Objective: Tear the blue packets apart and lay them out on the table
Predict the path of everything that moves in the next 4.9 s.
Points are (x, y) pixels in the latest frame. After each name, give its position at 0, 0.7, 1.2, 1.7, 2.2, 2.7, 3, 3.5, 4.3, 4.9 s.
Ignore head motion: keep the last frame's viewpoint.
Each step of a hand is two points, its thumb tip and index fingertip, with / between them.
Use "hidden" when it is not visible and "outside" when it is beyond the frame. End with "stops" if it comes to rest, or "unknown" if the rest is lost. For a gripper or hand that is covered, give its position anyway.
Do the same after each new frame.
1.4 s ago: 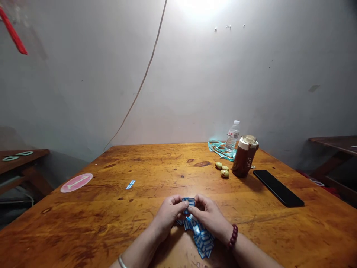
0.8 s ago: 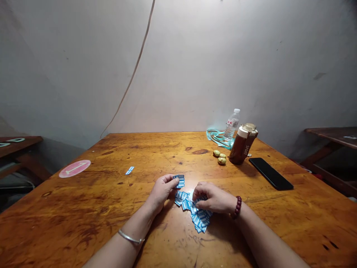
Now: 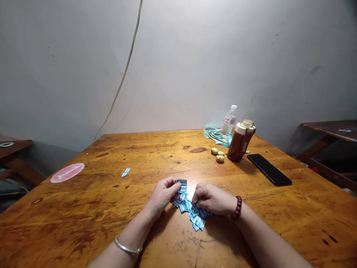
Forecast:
small stack of blue packets: (181, 186) (185, 189) (185, 189) (185, 186) (186, 185) (186, 187) (187, 186) (185, 187) (190, 184) (187, 187)
left hand: (182, 184)/(182, 187) (188, 189)/(186, 193) (189, 190)/(185, 193) (184, 185)/(186, 189) (184, 184)/(186, 188) (187, 187)/(190, 192) (187, 189)/(188, 189) (185, 186)/(188, 188) (181, 186)/(183, 185) (185, 187)/(188, 195)
right hand: (198, 204)/(193, 207) (192, 194)/(191, 187) (189, 191)/(190, 193) (191, 187)/(193, 191) (194, 184)/(193, 186) (193, 186)/(192, 189) (193, 185)/(193, 188) (192, 186)/(192, 189) (192, 184)/(194, 186) (189, 185)/(191, 189)

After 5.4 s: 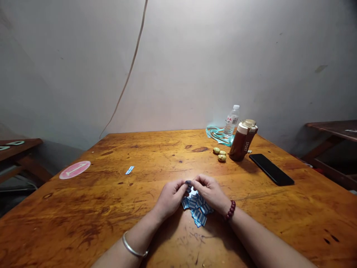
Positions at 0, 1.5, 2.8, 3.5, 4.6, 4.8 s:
small stack of blue packets: (189, 184) (183, 180) (187, 183) (187, 183) stops
left hand: (190, 184)/(191, 191) (185, 180)/(186, 183) (191, 186)/(190, 189) (189, 182)/(188, 188) (190, 185)/(192, 192) (191, 186)/(192, 194)
right hand: (194, 183)/(194, 188) (201, 189)/(200, 189) (192, 188)/(193, 188) (192, 184)/(195, 190) stops

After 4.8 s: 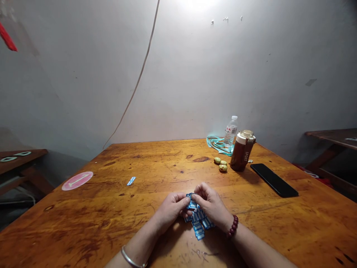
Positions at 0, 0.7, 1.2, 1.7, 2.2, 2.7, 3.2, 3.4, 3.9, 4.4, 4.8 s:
small stack of blue packets: (190, 197) (192, 199) (188, 202) (189, 196) (191, 194) (189, 192) (188, 191) (187, 189) (190, 192) (196, 185) (169, 196)
loose pile of blue packets: (198, 220) (198, 220) (198, 220) (198, 220) (198, 220) (198, 220) (198, 220) (198, 220) (198, 220) (204, 229) (201, 239)
left hand: (193, 197)/(194, 206) (190, 195)/(197, 196) (188, 196)/(193, 201) (186, 192)/(193, 196) (188, 195)/(192, 195) (189, 192)/(191, 198) (189, 191)/(192, 196) (188, 190)/(191, 194) (190, 192)/(193, 197) (207, 234)/(211, 223) (205, 236)/(210, 224)
right hand: (194, 195)/(195, 197) (195, 193)/(192, 196) (194, 198)/(188, 195) (197, 192)/(193, 195) (196, 193)/(194, 191) (195, 193)/(191, 186) (194, 194)/(190, 187) (192, 193)/(190, 190) (196, 188)/(196, 193) (200, 183)/(202, 187) (176, 191)/(176, 193)

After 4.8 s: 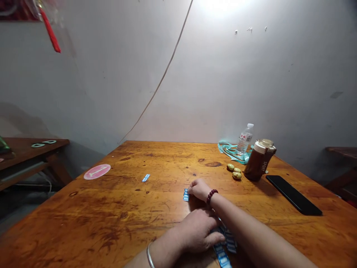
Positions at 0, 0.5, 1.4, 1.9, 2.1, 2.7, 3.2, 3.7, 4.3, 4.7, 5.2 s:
small bunch of blue packets: hidden hidden hidden hidden hidden hidden hidden (215, 200) (207, 198) stops
loose pile of blue packets: (223, 242) (222, 244) (216, 237) (218, 233) (218, 233) (218, 236) (218, 233) stops
left hand: (225, 240)/(229, 229) (222, 234)/(228, 228) (207, 202)/(205, 209) (203, 197)/(192, 202) (203, 195)/(190, 199) (175, 179)/(208, 179) (192, 184)/(200, 178) (216, 203)/(216, 202) (210, 197)/(205, 199) (207, 194)/(203, 199) (206, 192)/(208, 194)
right hand: (190, 192)/(190, 193) (191, 192)/(189, 189) (218, 233)/(211, 217) (221, 208)/(221, 206) (217, 221)/(216, 216) (217, 239)/(213, 220) (220, 231)/(218, 223) (215, 202)/(218, 206) (218, 196)/(212, 196) (211, 199)/(215, 204) (212, 203)/(215, 205)

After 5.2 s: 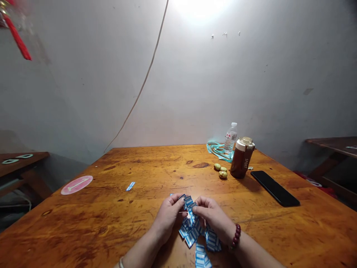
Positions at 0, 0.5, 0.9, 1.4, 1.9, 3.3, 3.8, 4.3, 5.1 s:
small bunch of blue packets: (188, 203) (186, 200) (189, 202) (191, 203) (189, 201) (191, 203) (191, 201) (188, 200) (195, 206)
left hand: (188, 197)/(190, 199) (186, 197)/(187, 199) (190, 200)/(191, 203) (192, 203)/(195, 205) (190, 200)/(193, 203) (192, 202)/(196, 207) (192, 201)/(194, 205) (187, 198)/(189, 201) (195, 205)/(198, 208)
right hand: (193, 208)/(197, 210) (192, 206)/(196, 208) (193, 203)/(196, 206) (191, 203)/(197, 206) (193, 201)/(199, 209) (196, 202)/(197, 208) (198, 199)/(198, 202) (203, 225)/(198, 222) (204, 203)/(205, 206)

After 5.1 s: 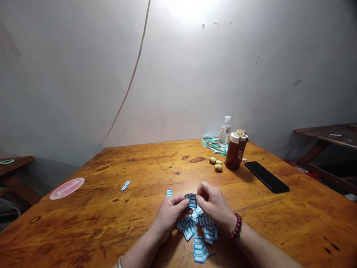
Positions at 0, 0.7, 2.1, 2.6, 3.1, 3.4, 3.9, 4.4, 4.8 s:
small bunch of blue packets: (191, 200) (188, 197) (186, 196) (188, 197) (186, 194) (183, 196) (187, 204) stops
left hand: (191, 199)/(194, 202) (186, 196)/(188, 200) (186, 197)/(184, 200) (181, 194)/(183, 195) (184, 194)/(185, 200) (185, 196)/(186, 189) (188, 205)/(189, 187) (183, 195)/(188, 196) (184, 195)/(193, 201)
right hand: (200, 196)/(201, 200) (194, 196)/(188, 193) (191, 197)/(190, 194) (191, 198)/(191, 199) (191, 197)/(191, 198) (190, 198)/(191, 200) (188, 205)/(185, 204) (191, 198)/(191, 200) (189, 197)/(190, 201)

